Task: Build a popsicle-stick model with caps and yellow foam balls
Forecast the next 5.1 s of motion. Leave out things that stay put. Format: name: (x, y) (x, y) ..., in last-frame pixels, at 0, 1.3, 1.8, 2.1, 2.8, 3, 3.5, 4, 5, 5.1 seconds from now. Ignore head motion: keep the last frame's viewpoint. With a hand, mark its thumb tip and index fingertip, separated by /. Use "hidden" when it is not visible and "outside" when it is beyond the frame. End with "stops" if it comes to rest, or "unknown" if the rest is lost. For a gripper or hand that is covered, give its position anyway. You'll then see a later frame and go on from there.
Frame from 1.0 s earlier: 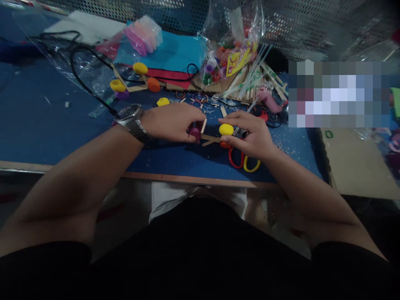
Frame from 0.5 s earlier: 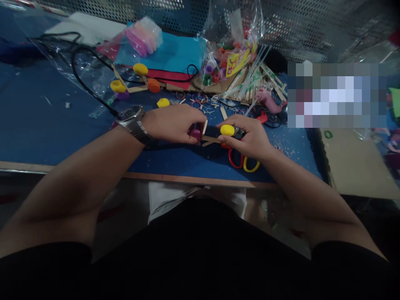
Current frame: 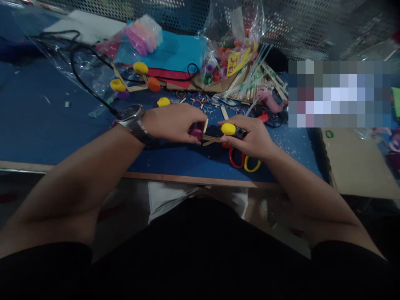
popsicle-stick model with orange and pink caps: (214, 137) (221, 140) (221, 141) (219, 143) (218, 143) (217, 143) (218, 143) (219, 130) (211, 119) (211, 119)
left hand: (198, 140)/(198, 134) (208, 142)/(206, 138) (208, 144)/(204, 138) (206, 144)/(203, 140) (206, 145)/(204, 140) (207, 146)/(203, 140) (207, 145)/(203, 139) (207, 135)/(203, 129) (201, 139)/(196, 125) (199, 139)/(196, 124)
right hand: (217, 144)/(216, 129) (266, 119)/(225, 116) (247, 118)/(226, 115) (225, 128)/(221, 122) (227, 127)/(225, 131) (226, 130)/(226, 131) (222, 134)/(228, 132) (264, 103)/(255, 80) (229, 126)/(223, 128) (229, 125)/(223, 128)

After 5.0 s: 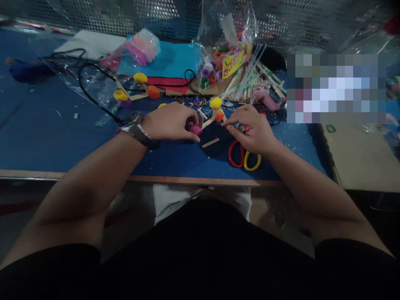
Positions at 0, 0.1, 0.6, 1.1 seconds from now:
left hand: (200, 140)/(195, 128) (198, 141)/(195, 127) (171, 114)/(166, 103) (173, 117)/(165, 108)

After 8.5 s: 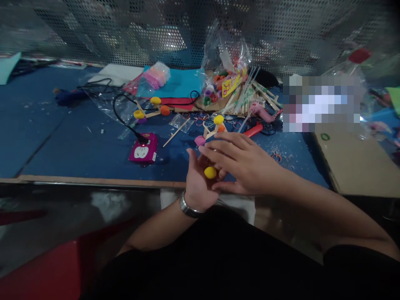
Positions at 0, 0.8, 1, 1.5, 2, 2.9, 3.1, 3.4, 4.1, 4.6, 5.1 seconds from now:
popsicle-stick model with orange and pink caps: (211, 133) (211, 133) (211, 133) (211, 132) (206, 139) (204, 136) (201, 137) (203, 137) (207, 139) stops
yellow foam ball: (210, 172) (213, 170) (222, 158) (234, 131) (230, 135) (221, 140) stops
left hand: (192, 148)/(215, 145) (196, 140)/(216, 145) (200, 129)/(215, 137) (202, 133)/(207, 129) (208, 136)/(200, 139) (209, 138)/(209, 114) (191, 132)/(198, 116) (192, 132)/(194, 127) (194, 140)/(191, 136) (194, 141)/(194, 136) (195, 142)/(195, 134)
right hand: (210, 187)/(198, 150) (212, 173)/(207, 171) (220, 169)/(210, 154) (229, 137)/(224, 128) (227, 140)/(223, 133) (216, 143)/(216, 138) (217, 143)/(217, 138) (217, 143)/(217, 139) (216, 143)/(216, 138) (224, 140)/(220, 131) (221, 139)/(220, 137)

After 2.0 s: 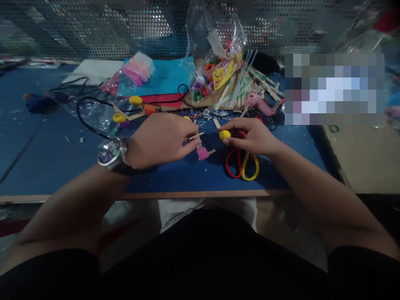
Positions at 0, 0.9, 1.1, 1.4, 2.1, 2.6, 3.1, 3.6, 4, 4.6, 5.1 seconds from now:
yellow foam ball: (225, 135) (216, 140) (216, 139) (216, 139) (217, 137) (215, 139) (214, 139) (217, 139) (215, 135) stops
left hand: (199, 139)/(191, 141) (200, 140)/(200, 111) (181, 134)/(188, 114) (182, 134)/(184, 127) (186, 142)/(182, 138) (186, 144)/(186, 137) (187, 144)/(187, 134) (187, 146)/(186, 139) (185, 143)/(184, 135) stops
right hand: (221, 142)/(217, 133) (211, 144)/(210, 138) (211, 144)/(211, 138) (211, 144)/(212, 139) (210, 144)/(211, 138) (218, 142)/(213, 131) (215, 140)/(214, 138) (218, 130)/(226, 128) (211, 130)/(231, 132) (206, 134)/(231, 131) (205, 135)/(230, 132)

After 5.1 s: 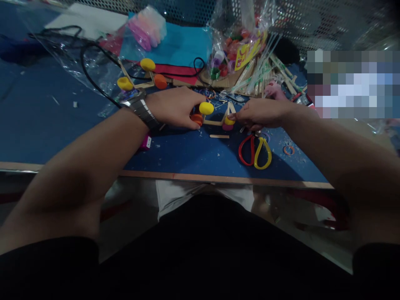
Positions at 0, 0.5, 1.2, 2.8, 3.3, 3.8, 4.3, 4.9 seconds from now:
right hand: (220, 118)/(247, 118) (222, 116)/(241, 119) (219, 120)/(241, 121) (223, 103)/(239, 109) (217, 130)/(220, 119) (216, 130)/(218, 114) (215, 126)/(222, 122) (214, 128)/(218, 117)

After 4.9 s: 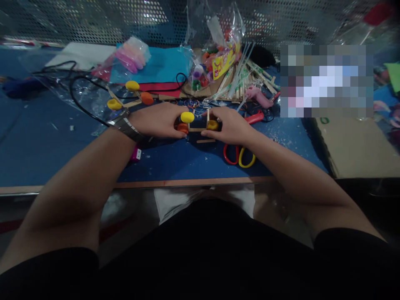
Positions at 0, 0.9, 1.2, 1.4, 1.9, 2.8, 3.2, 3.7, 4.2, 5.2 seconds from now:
popsicle-stick model with orange and pink caps: (197, 127) (199, 124) (201, 124) (201, 125) (205, 116) (208, 107) (208, 104) (207, 104) (208, 105) (210, 111)
yellow foam ball: (212, 125) (214, 124) (216, 127) (217, 127) (220, 120) (227, 105) (227, 96) (227, 98) (227, 98) (228, 109)
left hand: (186, 134)/(183, 125) (188, 131)/(184, 120) (187, 129)/(184, 119) (185, 127)/(184, 119) (186, 118)/(186, 109) (194, 112)/(190, 100) (196, 109)/(191, 90) (193, 110)/(193, 88) (195, 111)/(193, 100) (196, 116)/(196, 106)
right hand: (201, 134)/(204, 123) (214, 121)/(215, 116) (216, 124)/(218, 114) (213, 129)/(212, 125) (216, 121)/(211, 115) (212, 123)/(213, 105) (215, 115)/(221, 86) (214, 116)/(218, 87) (218, 113)/(221, 84) (212, 112)/(219, 115)

